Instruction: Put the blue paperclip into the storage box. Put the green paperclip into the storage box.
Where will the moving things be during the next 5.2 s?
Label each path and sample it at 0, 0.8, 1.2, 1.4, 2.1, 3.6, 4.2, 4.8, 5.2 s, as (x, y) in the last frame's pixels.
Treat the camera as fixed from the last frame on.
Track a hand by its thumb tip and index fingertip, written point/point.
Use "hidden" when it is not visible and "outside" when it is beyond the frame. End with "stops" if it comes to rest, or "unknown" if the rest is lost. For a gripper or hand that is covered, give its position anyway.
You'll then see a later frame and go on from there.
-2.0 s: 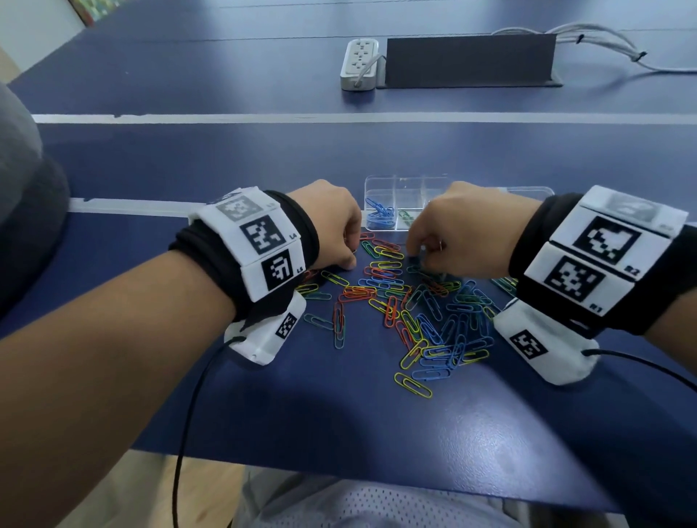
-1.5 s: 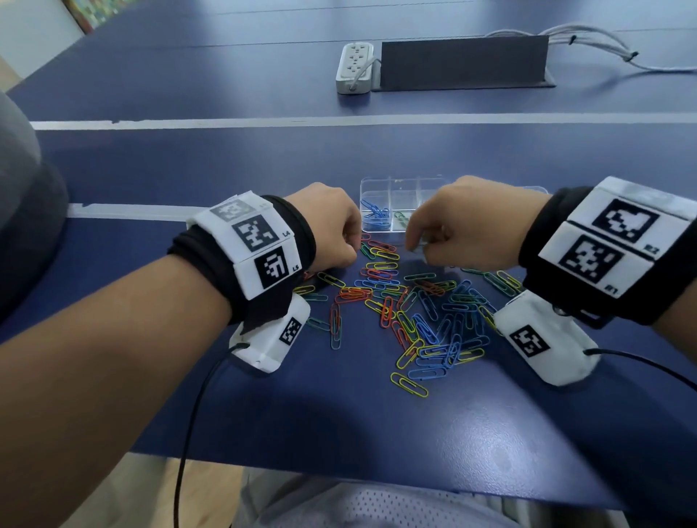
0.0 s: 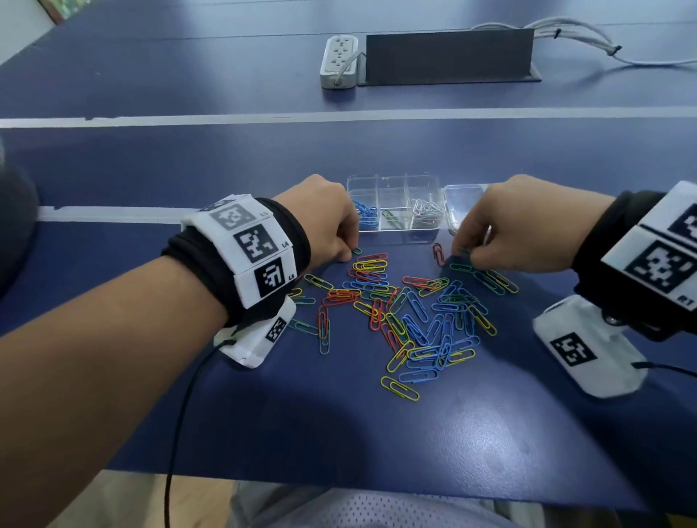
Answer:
left hand: (355, 250)/(356, 243) (355, 249)/(360, 243) (354, 219)/(374, 220) (368, 189)/(389, 189) (399, 186)/(429, 176) (429, 236)/(446, 237) (408, 287)/(392, 286) (422, 305)/(399, 281) (415, 287)/(403, 289)
right hand: (469, 255)/(448, 262) (442, 251)/(438, 247) (390, 189)/(379, 190) (395, 197)/(388, 193) (457, 169)/(419, 162) (440, 294)/(438, 296) (482, 301)/(453, 323) (449, 328)/(452, 314) (427, 323)/(475, 312)

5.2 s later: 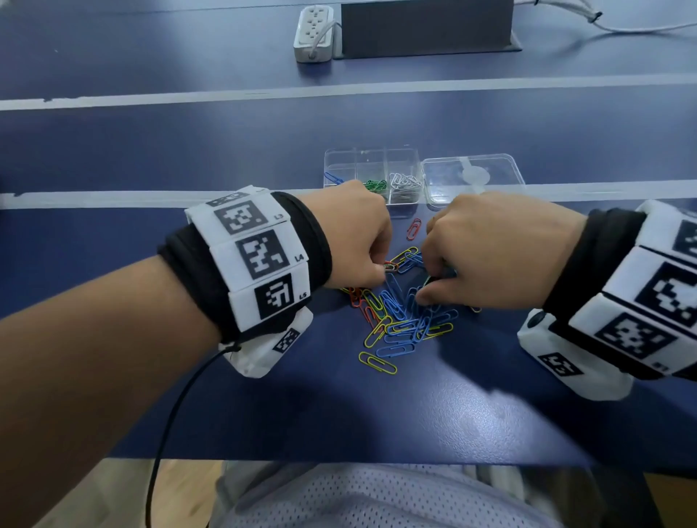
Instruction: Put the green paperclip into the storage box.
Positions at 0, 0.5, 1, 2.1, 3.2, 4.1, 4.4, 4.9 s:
bunch of green paperclips: (449, 270) (433, 264) (430, 264) (366, 178) hidden hidden hidden hidden
left hand: (392, 262)/(381, 265) (365, 218)/(368, 226) (373, 163)/(394, 176) (308, 205)/(309, 203) (284, 238)/(307, 241) (276, 273)/(261, 268) (263, 265)/(289, 265) (254, 257)/(274, 263)
right hand: (404, 297)/(452, 284) (411, 279)/(426, 277) (418, 270)/(421, 278) (365, 165)/(357, 162) (327, 276)/(350, 259) (299, 314)/(298, 307) (302, 303)/(310, 297) (325, 274)/(325, 281)

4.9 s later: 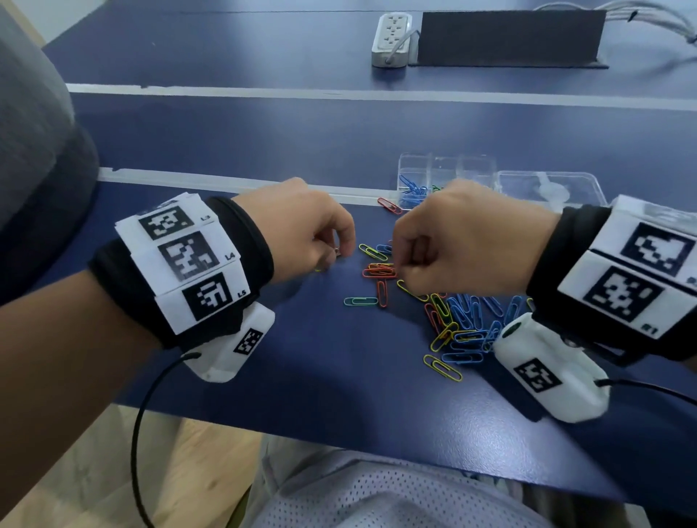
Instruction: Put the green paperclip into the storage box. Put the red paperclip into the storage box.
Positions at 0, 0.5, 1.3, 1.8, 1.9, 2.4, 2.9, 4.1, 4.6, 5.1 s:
green paperclip: hidden hidden (469, 183) (447, 187) hidden hidden hidden hidden hidden hidden
left hand: (329, 249)/(349, 256) (349, 242)/(372, 257) (379, 296)/(362, 297) (409, 197)/(410, 204) (426, 175)/(432, 181) (468, 170)/(473, 167) (456, 165)/(470, 164) (399, 232)/(400, 230) (414, 191)/(412, 172) (431, 201)/(425, 197)
right hand: (403, 273)/(402, 280) (410, 266)/(381, 272) (483, 163)/(448, 161) (455, 161)/(433, 160) (459, 155)/(433, 156) (510, 154)/(480, 140) (504, 163)/(473, 151) (466, 225)/(441, 235) (465, 158)/(433, 165) (480, 249)/(475, 245)

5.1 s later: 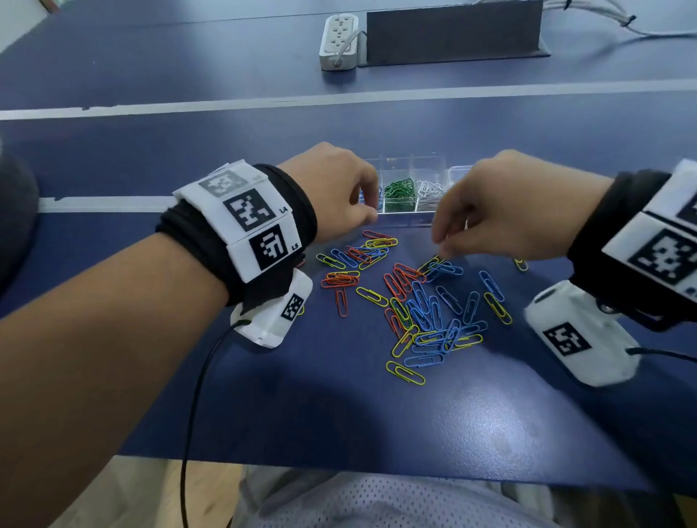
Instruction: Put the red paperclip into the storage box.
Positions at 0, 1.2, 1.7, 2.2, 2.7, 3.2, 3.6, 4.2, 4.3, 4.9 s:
bunch of blue paperclips: hidden (494, 271) (492, 286) (489, 282) (511, 274) (486, 294) (495, 251) (426, 155) (427, 156) (401, 170)
bunch of blue paperclips: hidden hidden hidden hidden (446, 261) (437, 269) (438, 261) (407, 148) (411, 150) hidden
left hand: (382, 205)/(378, 201) (447, 260)/(432, 268) (445, 255)/(442, 260) (445, 260)/(441, 258) (442, 249)/(441, 245) (448, 266)/(448, 257) (437, 258)/(418, 260) (404, 148)/(397, 151) (408, 145)/(399, 149) (396, 143)/(391, 146)
right hand: (433, 249)/(428, 246) (487, 275)/(468, 269) (479, 300)/(446, 314) (465, 289)/(441, 297) (488, 261)/(464, 262) (455, 321)/(445, 310) (477, 270)/(476, 285) (442, 142)/(431, 148) (445, 142)/(438, 138) (408, 150)/(395, 140)

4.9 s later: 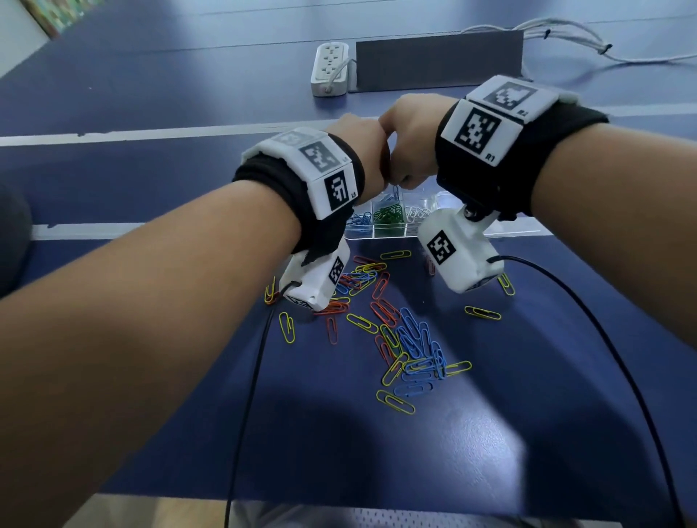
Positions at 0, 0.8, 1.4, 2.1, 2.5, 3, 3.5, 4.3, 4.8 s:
bunch of blue paperclips: hidden hidden hidden hidden hidden hidden (413, 343) (433, 310) (444, 299)
left hand: (385, 171)/(379, 174) (348, 233)/(346, 229) (340, 268)/(336, 261) (341, 277)/(330, 273) (328, 265)/(337, 263) (354, 270)/(374, 273) (416, 312)/(401, 307) (388, 309)/(408, 311) (404, 321)/(406, 317)
right hand: (396, 177)/(384, 167) (392, 169)/(356, 181) (369, 238)/(350, 249) (376, 266)/(366, 276) (390, 246)/(363, 258) (389, 265)/(393, 272) (435, 269)/(401, 265) (428, 307)/(410, 311) (425, 316)/(408, 311)

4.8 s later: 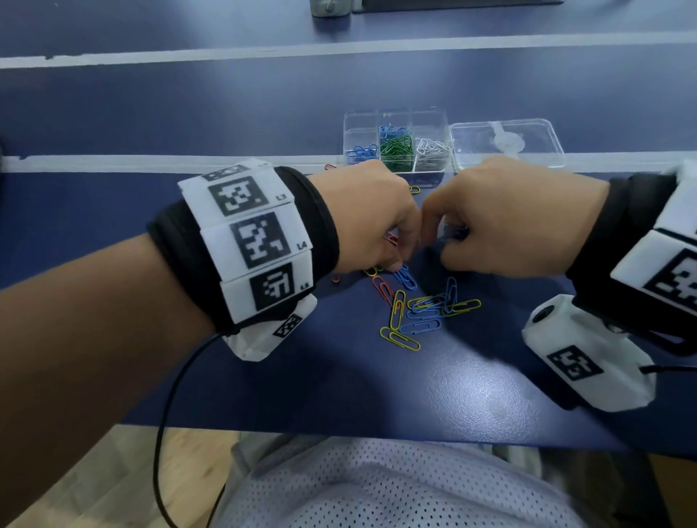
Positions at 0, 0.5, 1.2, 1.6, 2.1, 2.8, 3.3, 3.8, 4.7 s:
bunch of blue paperclips: (455, 233) (474, 254) (472, 159) (401, 107) (398, 101) hidden hidden hidden hidden
small bunch of blue paperclips: hidden hidden (421, 320) (421, 320) (421, 320) (421, 320) (421, 320) (421, 320) (415, 332)
left hand: (411, 259)/(413, 255) (398, 222)/(423, 223) (411, 232)/(411, 239) (374, 124)/(382, 124) (382, 129)/(392, 113) (395, 155)/(388, 153) (403, 198)/(394, 199) (398, 204)/(388, 208) (397, 198)/(399, 195)
right hand: (434, 252)/(415, 248) (442, 285)/(423, 287) (446, 191)/(426, 194) (409, 102)/(390, 107) (397, 121)/(383, 104) (398, 108)/(385, 113) (390, 288)/(417, 267) (431, 295)/(401, 297) (429, 337)/(397, 327)

